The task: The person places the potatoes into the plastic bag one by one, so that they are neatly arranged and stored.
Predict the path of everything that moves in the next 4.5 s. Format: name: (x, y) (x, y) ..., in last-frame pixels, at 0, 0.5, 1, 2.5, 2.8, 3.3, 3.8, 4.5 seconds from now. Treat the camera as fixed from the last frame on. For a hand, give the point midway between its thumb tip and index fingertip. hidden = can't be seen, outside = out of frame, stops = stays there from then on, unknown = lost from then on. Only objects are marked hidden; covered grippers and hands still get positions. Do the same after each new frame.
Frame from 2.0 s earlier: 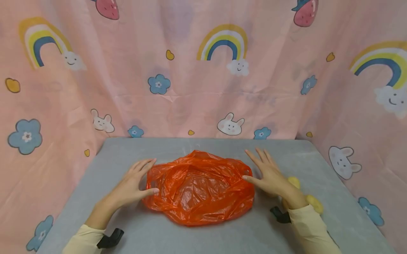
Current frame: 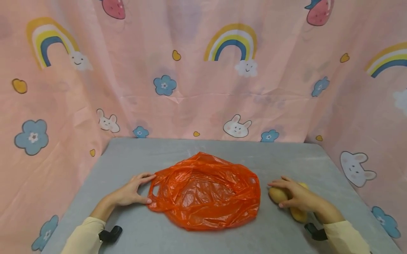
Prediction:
round yellow-brown potato: (278, 195) (277, 194) (276, 191) (242, 175) (233, 174) (217, 172) (204, 172) (186, 172)
right hand: (276, 195) (277, 195) (276, 189) (242, 174) (234, 173) (219, 171) (206, 171) (189, 171)

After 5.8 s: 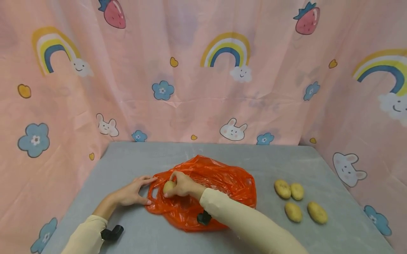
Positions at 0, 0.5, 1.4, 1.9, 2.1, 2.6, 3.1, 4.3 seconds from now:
right hand: (174, 188) (176, 188) (189, 177) (203, 175) (210, 173) (226, 169) (244, 168) (281, 182)

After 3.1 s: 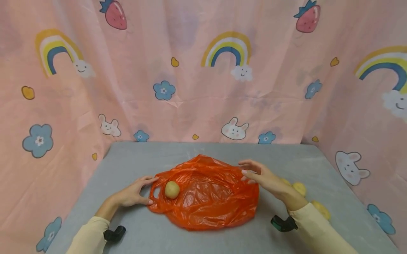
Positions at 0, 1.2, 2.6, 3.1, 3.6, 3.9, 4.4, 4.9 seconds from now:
small yellow potato: (296, 210) (296, 210) (296, 210) (296, 210) (294, 209) (290, 205) (272, 196) (257, 192)
right hand: (245, 167) (282, 181) (297, 204) (295, 208) (294, 206) (290, 202) (274, 192) (260, 189)

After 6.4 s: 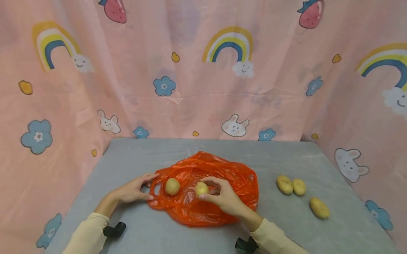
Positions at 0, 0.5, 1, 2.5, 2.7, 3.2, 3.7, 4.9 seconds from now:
small yellow potato: (202, 190) (186, 199) (187, 190) stops
right hand: (204, 187) (189, 195) (191, 185) (189, 184) (190, 184) (196, 182) (205, 180) (249, 172)

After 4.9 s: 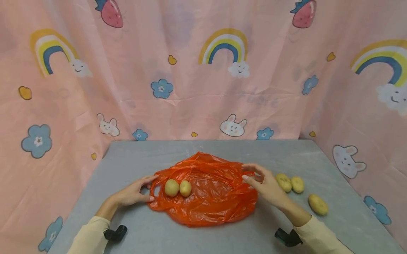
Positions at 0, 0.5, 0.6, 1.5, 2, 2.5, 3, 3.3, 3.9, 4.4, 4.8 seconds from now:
right hand: (247, 171) (263, 165) (266, 165) (282, 170) (285, 172) (284, 179) (285, 182) (285, 182) (285, 181) (286, 178) (283, 174)

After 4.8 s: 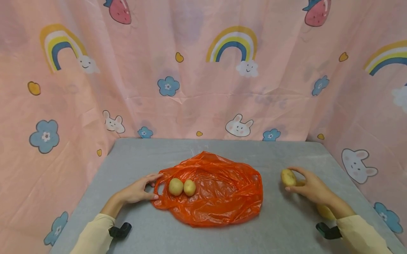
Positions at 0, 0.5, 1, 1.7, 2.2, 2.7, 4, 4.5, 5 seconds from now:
oval yellow potato with dark spots: (288, 178) (284, 175) (274, 177) (255, 181) (249, 183) (231, 189) (205, 190) (204, 188) (202, 187)
right hand: (290, 177) (286, 174) (276, 175) (257, 180) (251, 182) (233, 188) (208, 190) (207, 188) (205, 188)

